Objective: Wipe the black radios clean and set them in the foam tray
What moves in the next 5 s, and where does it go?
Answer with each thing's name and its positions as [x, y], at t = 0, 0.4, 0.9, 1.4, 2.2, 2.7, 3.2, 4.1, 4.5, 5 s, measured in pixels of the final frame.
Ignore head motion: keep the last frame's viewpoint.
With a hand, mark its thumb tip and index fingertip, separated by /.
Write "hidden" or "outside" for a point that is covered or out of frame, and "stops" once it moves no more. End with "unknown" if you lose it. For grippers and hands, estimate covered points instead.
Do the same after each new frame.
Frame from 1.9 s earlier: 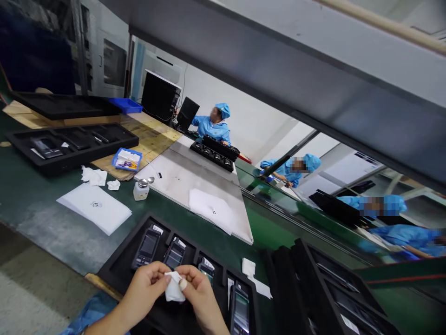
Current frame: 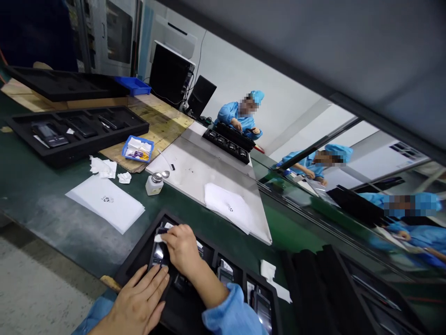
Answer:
white wiping cloth: [160, 238] [166, 245] [167, 265] [198, 246] [197, 250] [197, 258] [243, 277] [228, 301] [237, 281] [293, 317]
left hand: [162, 294]/[172, 277] [157, 292]/[172, 278] [154, 291]/[171, 279] [183, 319]/[196, 297] [184, 319]/[195, 298] [183, 320]/[195, 298] outside/[217, 332] outside/[233, 334] outside/[231, 334] outside
right hand: [168, 241]/[160, 241] [172, 244]/[164, 243] [179, 263]/[169, 259] [205, 251]/[196, 248] [204, 249]/[196, 247] [206, 264]/[197, 259] [254, 280]/[244, 274] [235, 301]/[226, 295] [242, 284]/[231, 278] [304, 327]/[292, 312]

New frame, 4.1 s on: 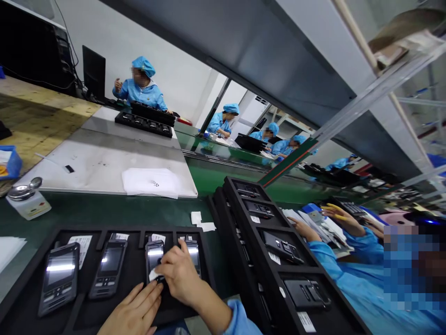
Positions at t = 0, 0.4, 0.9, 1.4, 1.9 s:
white wiping cloth: [155, 274] [162, 250] [204, 246] [185, 243] [188, 242]
left hand: [153, 316]/[162, 297] [153, 317]/[161, 299] [172, 315]/[183, 301] [190, 304]/[203, 292] [189, 305]/[202, 295]
right hand: [161, 269]/[152, 269] [166, 250]/[156, 251] [211, 248]/[202, 244] [192, 243]/[183, 242] [196, 245]/[186, 243]

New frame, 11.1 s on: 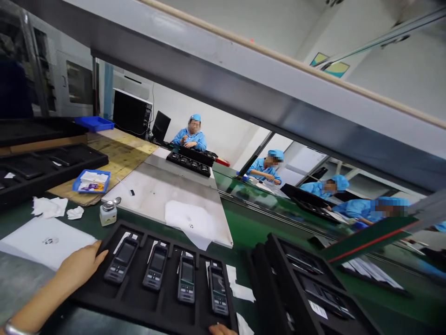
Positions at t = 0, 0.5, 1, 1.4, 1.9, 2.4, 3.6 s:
black handheld radio: [122, 259] [125, 255] [125, 258] [121, 303] [134, 292] [125, 271] [87, 258]
translucent white plastic bag: [50, 242] [50, 242] [50, 242] [50, 242] [42, 245] [42, 250] [50, 249]
left hand: [103, 250]/[101, 247] [126, 268]/[122, 241] [118, 273]/[118, 237] [97, 326]/[125, 267] [75, 250]/[79, 250] [75, 251]/[78, 251] [55, 227]/[70, 233]

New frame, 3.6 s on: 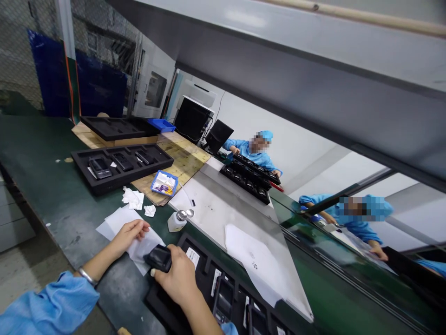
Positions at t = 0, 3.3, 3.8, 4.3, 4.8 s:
black handheld radio: [159, 258] [190, 276] [186, 275] stops
black handheld radio: [224, 297] [224, 297] [224, 308] [233, 305] [197, 270]
translucent white plastic bag: [136, 237] [201, 258] [191, 266] stops
left hand: [145, 221]/[150, 227] [196, 271]/[193, 248] [156, 256]/[164, 249] [156, 256]/[160, 256] [157, 243]/[154, 249]

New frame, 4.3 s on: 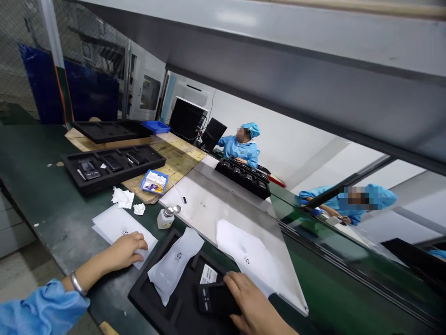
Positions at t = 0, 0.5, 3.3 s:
black handheld radio: [217, 299] [180, 264] hidden
left hand: [142, 253]/[146, 253] [142, 240]/[141, 246] unknown
right hand: [239, 313]/[219, 280] [186, 279]/[193, 258] unknown

